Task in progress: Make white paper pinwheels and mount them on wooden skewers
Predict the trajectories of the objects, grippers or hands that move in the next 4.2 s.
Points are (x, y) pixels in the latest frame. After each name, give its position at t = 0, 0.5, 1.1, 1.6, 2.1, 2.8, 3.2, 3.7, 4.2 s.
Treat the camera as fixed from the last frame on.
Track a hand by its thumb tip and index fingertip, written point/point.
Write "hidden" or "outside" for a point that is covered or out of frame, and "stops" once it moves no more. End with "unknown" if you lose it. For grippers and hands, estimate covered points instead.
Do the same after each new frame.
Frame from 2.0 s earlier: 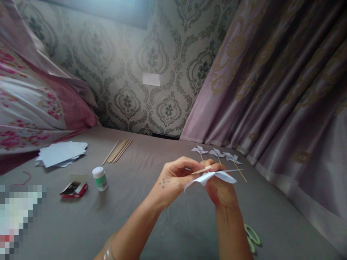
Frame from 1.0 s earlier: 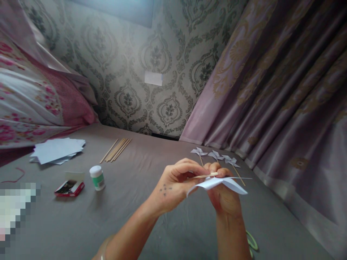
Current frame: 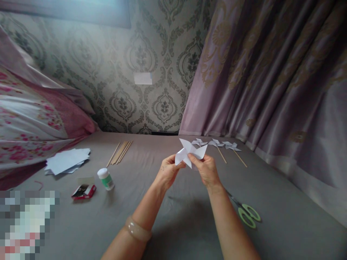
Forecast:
white paper pinwheel on a wooden skewer: (190, 152) (190, 152) (201, 164) (201, 162) (196, 150) (201, 155) (222, 177) (215, 170) (218, 176)
left hand: (188, 165)/(186, 158) (189, 163)/(186, 158) (195, 167)/(198, 163) (196, 166)/(199, 161) (192, 158)/(190, 158) (196, 163)/(195, 161) (202, 174)/(217, 172) (204, 170)/(208, 162) (203, 172)/(210, 167)
right hand: (188, 154)/(187, 154) (189, 154)/(188, 153) (200, 166)/(198, 156) (202, 164)/(203, 157) (195, 152)/(197, 147) (200, 158)/(205, 150) (228, 168)/(228, 162) (220, 171)/(227, 162) (230, 172)/(231, 168)

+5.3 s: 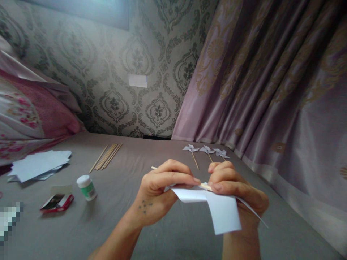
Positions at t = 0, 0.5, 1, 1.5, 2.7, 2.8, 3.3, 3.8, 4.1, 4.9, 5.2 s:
white paper pinwheel on a wooden skewer: (210, 197) (184, 156) (152, 145) (167, 135) (173, 147) (173, 148) (183, 152) (183, 153) (184, 152) (154, 142) (150, 142)
left hand: (191, 188)/(202, 186) (181, 164)/(180, 156) (153, 157)/(147, 153) (165, 162)/(161, 161) (170, 183)/(169, 183) (170, 183)/(169, 183) (174, 186)/(173, 186) (174, 186)/(173, 186) (174, 187)/(173, 187) (164, 178)/(162, 175) (163, 175)/(161, 174)
right hand: (218, 197)/(212, 191) (218, 173)/(217, 147) (151, 193)/(151, 200) (159, 181)/(157, 185) (174, 178)/(165, 176) (172, 179)/(163, 180) (192, 173)/(187, 163) (186, 183)/(178, 175) (194, 166)/(193, 154) (160, 180)/(160, 181) (160, 179)/(160, 180)

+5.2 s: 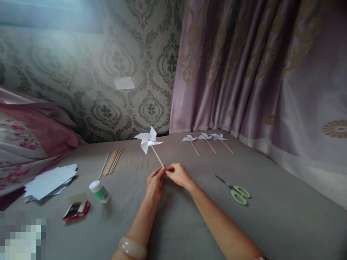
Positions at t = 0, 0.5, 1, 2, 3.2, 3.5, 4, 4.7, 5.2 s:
white paper pinwheel on a wooden skewer: (149, 140) (166, 139) (174, 140) stops
right hand: (165, 171)/(165, 172) (178, 163)/(179, 163) (180, 159)/(181, 158) (179, 157)/(180, 157) (178, 156)/(180, 157) (179, 157)/(180, 157) (178, 155)/(180, 157) (178, 158)/(179, 158) (179, 159)/(180, 158)

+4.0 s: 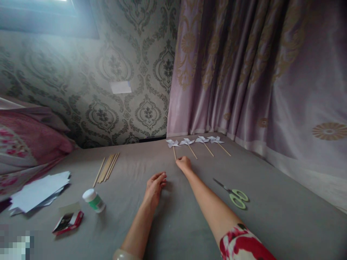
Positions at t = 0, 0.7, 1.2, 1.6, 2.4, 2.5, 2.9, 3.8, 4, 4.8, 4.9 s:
left hand: (165, 174)/(165, 173) (165, 176)/(164, 174) (166, 176)/(165, 175) (166, 175)/(165, 174) (169, 182)/(170, 180) (169, 183)/(172, 181) (174, 219)/(179, 215) (19, 215)/(24, 209) (28, 218)/(32, 205) (28, 218)/(34, 204) (29, 217)/(35, 204)
right hand: (176, 159)/(178, 161) (176, 162)/(177, 162) (177, 163)/(178, 162) (178, 163)/(178, 163) (176, 191)/(172, 192) (176, 193)/(173, 194) stops

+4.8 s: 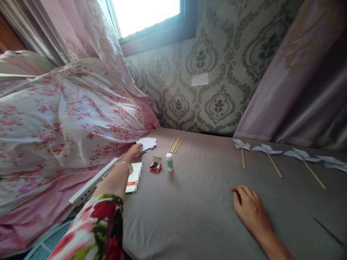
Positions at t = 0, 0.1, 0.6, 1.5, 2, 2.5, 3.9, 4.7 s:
square sheet of white paper: (147, 143) (147, 143) (146, 142) (178, 131) (234, 176) (232, 191) (233, 190) (221, 159)
green-handled scissors: (333, 235) (333, 235) (333, 235) (333, 235) (333, 235) outside outside (254, 207)
left hand: (141, 152)/(143, 147) (141, 152)/(143, 147) (140, 144)/(141, 144) (170, 126)/(170, 123) (215, 168)/(213, 165) (220, 186)/(213, 178) (231, 196)/(225, 197) (225, 170)/(217, 178)
right hand: (235, 193)/(232, 192) (235, 192)/(232, 192) (235, 192)/(232, 192) (239, 193)/(232, 192) (277, 206)/(269, 205) outside outside (237, 203)/(250, 220)

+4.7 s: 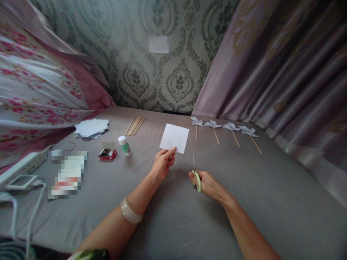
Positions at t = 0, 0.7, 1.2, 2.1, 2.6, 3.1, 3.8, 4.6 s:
square sheet of white paper: (175, 138) (181, 145) (181, 147) (177, 143) (175, 142) (177, 144) (179, 145) (180, 146)
left hand: (178, 148)/(172, 156) (185, 154)/(181, 156) (184, 154)/(181, 157) (180, 152)/(178, 157) (178, 151)/(176, 156) (181, 152)/(178, 159) (182, 154)/(180, 159) (183, 155)/(181, 159)
right hand: (186, 173)/(195, 183) (184, 183)/(195, 191) (186, 181)/(196, 190) (186, 181)/(189, 181) (186, 178)/(190, 191) (185, 180)/(188, 193) (188, 180)/(193, 195) (186, 180)/(194, 194)

